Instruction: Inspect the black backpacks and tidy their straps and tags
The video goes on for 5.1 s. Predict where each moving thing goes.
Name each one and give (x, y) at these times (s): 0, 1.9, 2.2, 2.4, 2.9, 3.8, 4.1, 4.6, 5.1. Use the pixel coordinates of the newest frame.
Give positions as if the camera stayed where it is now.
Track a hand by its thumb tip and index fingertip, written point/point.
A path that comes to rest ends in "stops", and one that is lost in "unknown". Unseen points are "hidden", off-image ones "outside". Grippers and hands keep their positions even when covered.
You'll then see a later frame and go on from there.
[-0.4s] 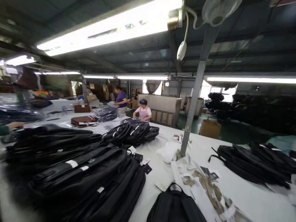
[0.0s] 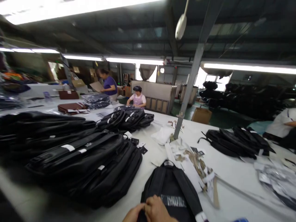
black backpack with white strap bands: (170, 197) hidden hidden (174, 210) (172, 208) (173, 208) (174, 208) (175, 211) (177, 211)
right hand: (146, 208)/(143, 207) outside outside (170, 219)/outside (151, 214)/(152, 220) (158, 209)/(161, 221) (154, 211)/(159, 220) (205, 221)/outside outside

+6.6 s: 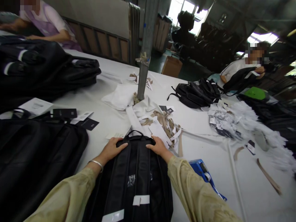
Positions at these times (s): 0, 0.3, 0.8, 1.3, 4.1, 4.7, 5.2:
black backpack with white strap bands: (131, 184) (132, 178) (132, 173) (133, 174) (131, 174) stops
left hand: (127, 144)/(124, 140) (124, 138)/(124, 138) (126, 142)/(128, 139) (132, 144)/(135, 138) (121, 143)/(119, 145) (121, 143)/(119, 145) (119, 144)/(118, 145)
right hand: (147, 146)/(151, 136) (149, 137)/(147, 137) (150, 141)/(146, 139) (151, 141)/(155, 142) (160, 146)/(159, 147) (152, 139)/(153, 140) (153, 135)/(153, 135)

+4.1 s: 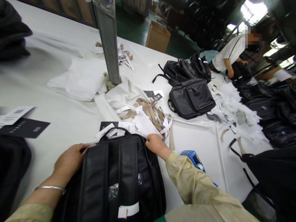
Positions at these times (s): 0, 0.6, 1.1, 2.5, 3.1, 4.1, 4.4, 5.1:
black backpack with white strap bands: (113, 184) (113, 188) (114, 187) (109, 182) (111, 186) (119, 196) (118, 199) (115, 204)
left hand: (93, 147)/(92, 149) (94, 147)/(92, 149) (91, 149)/(90, 149) (102, 144)/(107, 145) (86, 148)/(86, 150) outside outside outside
right hand: (148, 142)/(147, 143) (137, 135)/(139, 136) (138, 131)/(138, 130) (116, 139)/(113, 139) (144, 141)/(143, 139) outside/(145, 202) outside/(143, 221) outside/(137, 214)

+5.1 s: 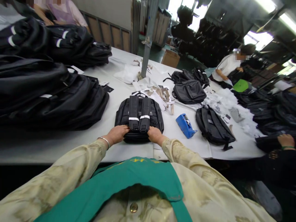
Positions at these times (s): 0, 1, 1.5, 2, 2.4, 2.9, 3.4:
black backpack with white strap bands: (139, 118) (138, 119) (139, 120) (140, 120) (138, 119) (138, 119) (138, 128)
left hand: (124, 137)/(130, 132) (138, 142)/(140, 138) unknown

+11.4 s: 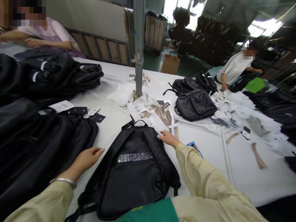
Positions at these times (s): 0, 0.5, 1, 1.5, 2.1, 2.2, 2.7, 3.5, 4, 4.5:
black backpack with loose straps: (134, 170) (135, 156) (136, 152) (135, 152) (135, 156) (135, 155) (137, 155) (137, 159) (142, 174) (141, 172)
left hand: (106, 150)/(103, 152) (130, 132)/(129, 126) (130, 133)/(129, 133) (136, 131)/(135, 132) (129, 129)/(125, 134) (129, 128)/(125, 133) (135, 139)/(133, 131) (134, 192)/(147, 183) (148, 171)/(151, 163) (152, 138)/(152, 140)
right hand: (158, 138)/(159, 134) (146, 132)/(147, 124) (149, 133)/(151, 132) (143, 130)/(145, 130) (153, 127)/(153, 126) (147, 130)/(147, 124) (143, 140)/(143, 130) (166, 163)/(168, 158) (159, 141)/(159, 140) (156, 165)/(155, 167)

